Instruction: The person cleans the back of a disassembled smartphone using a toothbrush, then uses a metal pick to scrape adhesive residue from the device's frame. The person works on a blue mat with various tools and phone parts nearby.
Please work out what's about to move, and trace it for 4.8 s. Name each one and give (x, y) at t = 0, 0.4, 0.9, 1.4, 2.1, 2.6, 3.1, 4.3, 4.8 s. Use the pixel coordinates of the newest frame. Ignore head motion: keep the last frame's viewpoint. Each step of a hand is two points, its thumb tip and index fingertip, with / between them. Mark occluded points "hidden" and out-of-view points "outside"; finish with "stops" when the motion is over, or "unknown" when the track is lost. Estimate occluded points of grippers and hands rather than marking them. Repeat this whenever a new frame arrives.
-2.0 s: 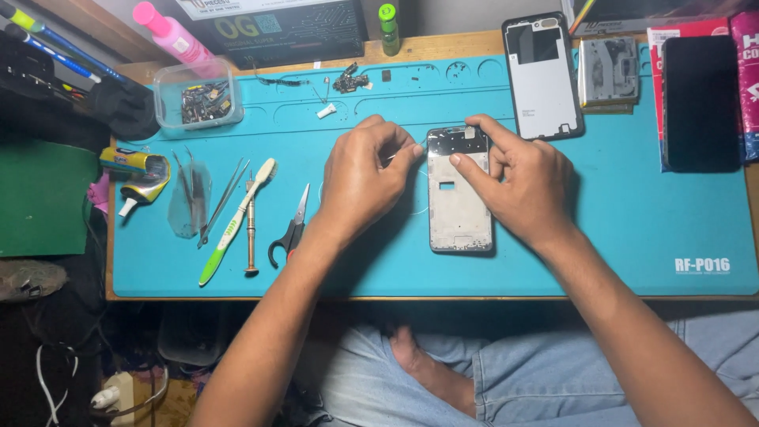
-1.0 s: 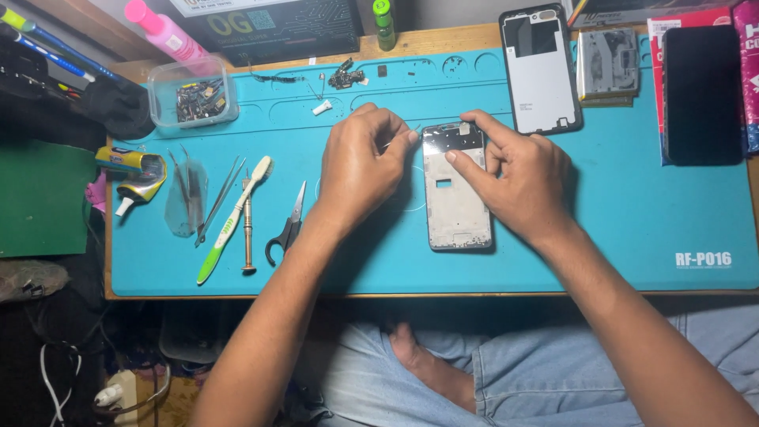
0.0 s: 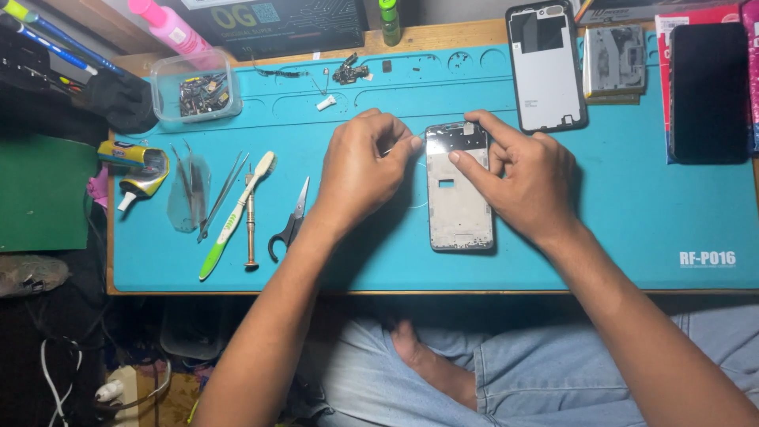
thin metal pick: (390, 151) (387, 147) (385, 153) (386, 144) (385, 153) (387, 146) (387, 156) (394, 178) (393, 180)
disassembled smartphone frame: (460, 186) (459, 187) (458, 186) (458, 187) (459, 186) (457, 188) (458, 188) (459, 202) (459, 201)
left hand: (412, 138)/(407, 148) (410, 135)/(407, 144) (409, 141)/(407, 150) (410, 133)/(407, 142) (405, 139)/(406, 149) (411, 133)/(409, 142) (407, 142)/(405, 151) (412, 169)/(408, 174) (409, 169)/(407, 176)
right hand: (457, 156)/(466, 122) (456, 154)/(464, 121) (455, 154)/(464, 121) (456, 155)/(465, 123) (455, 156)/(464, 122) (454, 154)/(463, 123) (454, 155)/(463, 123) (454, 168)/(465, 140) (454, 167)/(464, 138)

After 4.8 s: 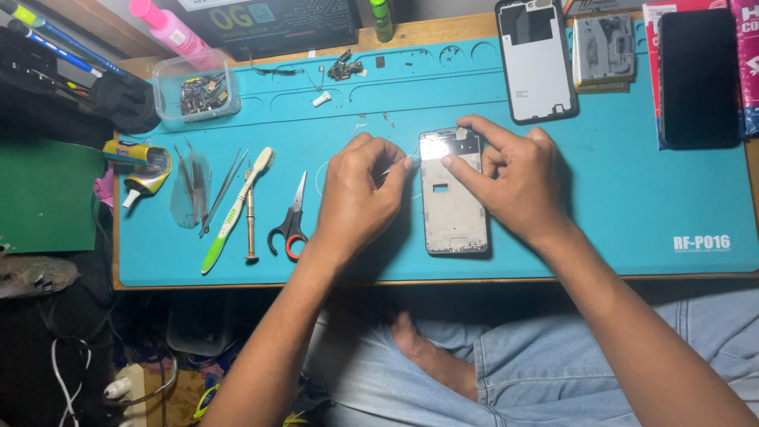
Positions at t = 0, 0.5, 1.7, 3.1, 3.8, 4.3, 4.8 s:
thin metal pick: (388, 171) (389, 170) (386, 164) (389, 215) (390, 245) (389, 260) (393, 260)
left hand: (404, 160)/(402, 167) (405, 158)/(402, 165) (404, 155)/(399, 161) (408, 207)/(404, 210) (411, 236)/(404, 242) (408, 254)/(402, 260) (411, 255)/(406, 260)

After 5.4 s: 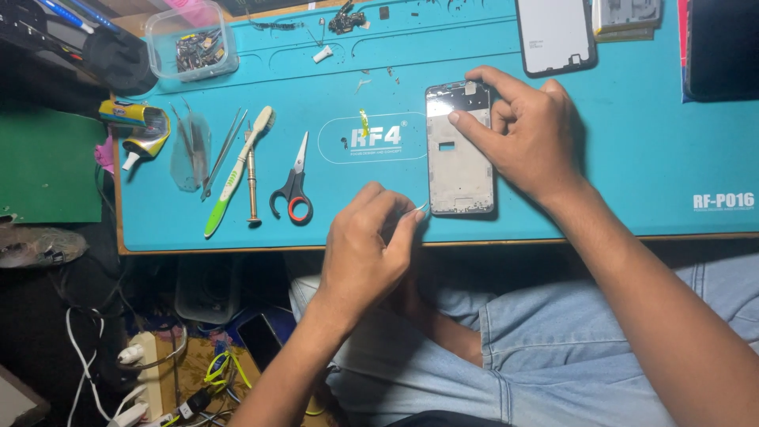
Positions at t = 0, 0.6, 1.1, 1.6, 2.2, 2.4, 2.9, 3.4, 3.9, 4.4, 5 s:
thin metal pick: (397, 222) (397, 202) (394, 180) (395, 171) (397, 167) (396, 161) (394, 138) (391, 131) (392, 124) (393, 121) (402, 101)
left hand: (416, 212)/(409, 217) (417, 189)/(408, 198) (414, 168)/(404, 178) (410, 165)/(401, 170) (412, 160)/(403, 167) (413, 151)/(404, 158) (414, 127)/(403, 139) (412, 119)/(402, 133) (412, 114)/(401, 128) (413, 110)/(402, 124) (424, 89)/(413, 105)

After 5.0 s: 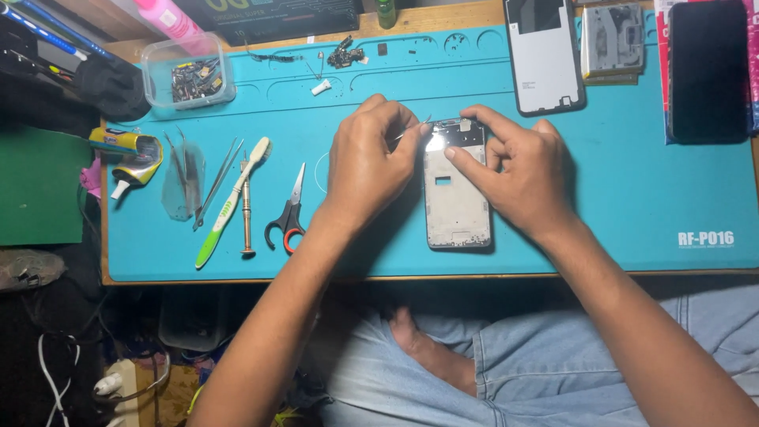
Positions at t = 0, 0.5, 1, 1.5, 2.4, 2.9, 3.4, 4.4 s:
thin metal pick: (401, 136) (403, 135) (396, 137) (392, 156) (392, 150) (394, 190) (391, 207) (393, 200)
left hand: (422, 126)/(411, 141) (424, 126)/(413, 139) (416, 125)/(405, 141) (413, 145)/(402, 159) (410, 141)/(399, 154) (414, 179)/(404, 191) (415, 195)/(407, 202) (414, 191)/(403, 200)

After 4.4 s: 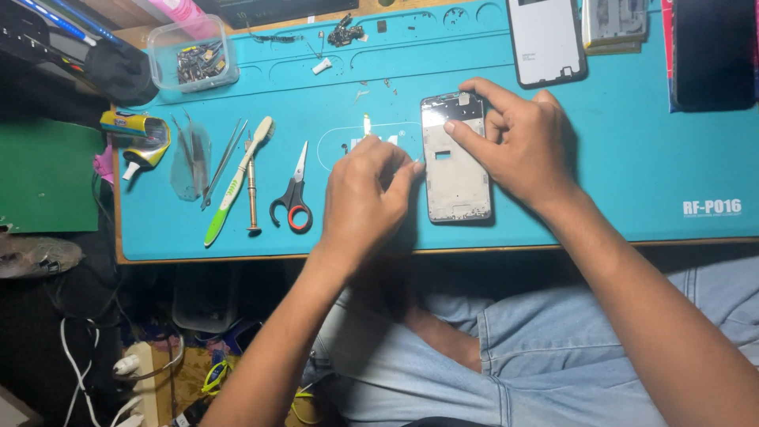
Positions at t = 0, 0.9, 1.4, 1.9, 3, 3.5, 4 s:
thin metal pick: (394, 176) (397, 231) (399, 229) (396, 210) (396, 209) (371, 187) (332, 146)
left hand: (415, 166)/(404, 175) (417, 223)/(409, 231) (418, 221)/(410, 228) (416, 202)/(407, 210) (418, 199)/(408, 205) (388, 182)/(383, 183) (277, 153)/(270, 137)

